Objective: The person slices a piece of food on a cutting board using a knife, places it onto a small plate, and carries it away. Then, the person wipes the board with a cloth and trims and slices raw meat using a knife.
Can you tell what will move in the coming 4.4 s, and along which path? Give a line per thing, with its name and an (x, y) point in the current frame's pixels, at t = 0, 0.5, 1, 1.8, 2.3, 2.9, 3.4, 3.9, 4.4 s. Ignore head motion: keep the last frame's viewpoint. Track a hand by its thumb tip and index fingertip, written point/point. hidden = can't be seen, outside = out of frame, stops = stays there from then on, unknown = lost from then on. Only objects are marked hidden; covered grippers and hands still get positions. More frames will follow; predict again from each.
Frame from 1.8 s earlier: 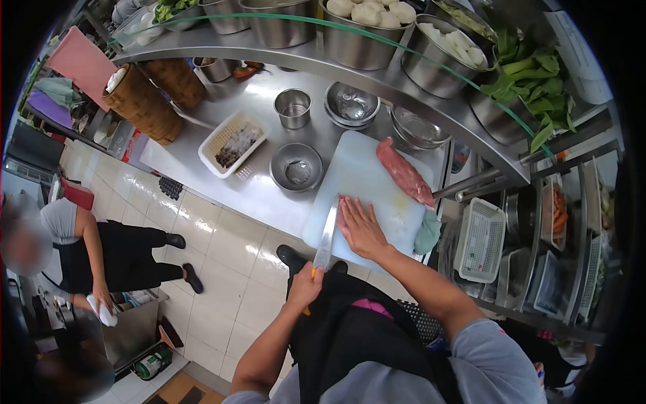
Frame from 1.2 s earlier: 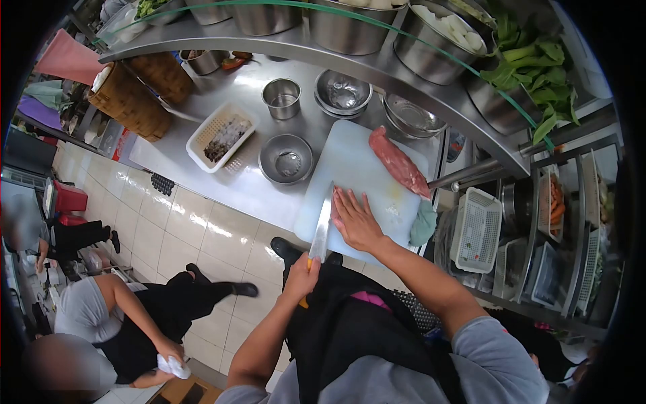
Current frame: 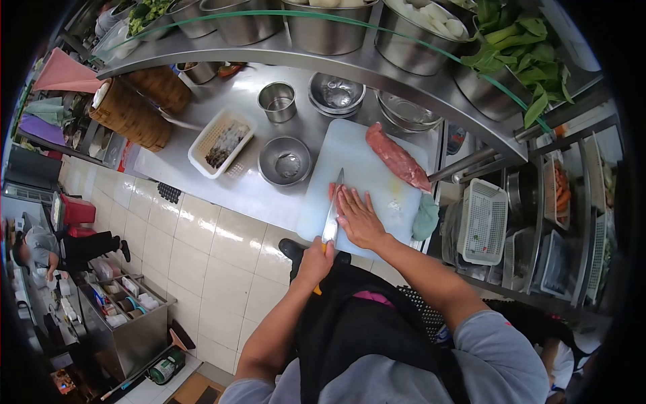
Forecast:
knife with yellow handle: (329, 226) (328, 250) (315, 252) (294, 251) (298, 244) (306, 245) (306, 245) (310, 243) (313, 229)
small raw meat piece: (334, 197) (334, 197) (334, 197) (334, 221) (329, 203) (324, 204) stops
thin raw meat slice: hidden hidden (347, 194) (388, 181) stops
left hand: (331, 241)/(323, 245) (329, 262)/(319, 264) (304, 267)/(293, 266) (292, 263)/(291, 273) (296, 258)/(291, 264) (303, 257)/(299, 263) (304, 257)/(300, 262) (308, 257)/(303, 263) (312, 244)/(308, 249)
right hand: (340, 217)/(342, 191) (340, 220)/(340, 194) (352, 198)/(348, 188) (337, 219)/(338, 216) (346, 207)/(348, 193) (328, 213)/(327, 191) unknown

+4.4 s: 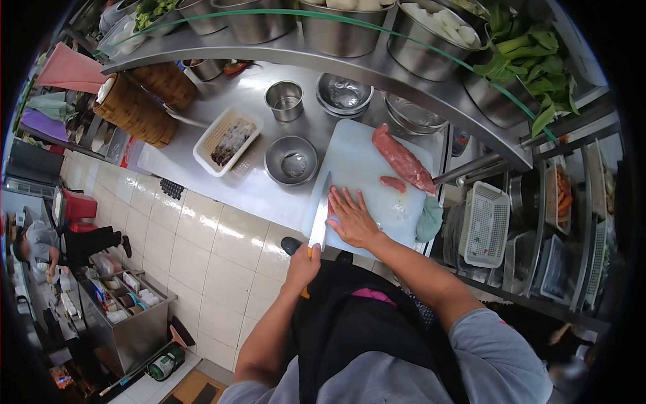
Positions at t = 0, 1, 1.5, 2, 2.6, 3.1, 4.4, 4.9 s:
knife with yellow handle: (318, 229) (284, 264) (285, 266) (283, 263) (296, 258) (298, 256) (327, 231) (329, 233)
small raw meat piece: (331, 205) (331, 205) (333, 206) (356, 203) stops
thin raw meat slice: (393, 183) (393, 183) (393, 183) (385, 168) (378, 181) (355, 196) hidden hidden
left hand: (317, 243)/(312, 248) (280, 282)/(271, 285) (283, 282)/(275, 289) (281, 280)/(274, 287) (292, 274)/(284, 280) (295, 274)/(287, 279) (325, 247)/(318, 243) (323, 251)/(318, 247)
right hand: (329, 220)/(332, 192) (335, 204)/(334, 186) (336, 209)/(337, 199) (377, 178)/(378, 173) (379, 175)/(378, 172) (360, 208)/(356, 200) (349, 200)/(350, 196) (356, 205)/(353, 198)

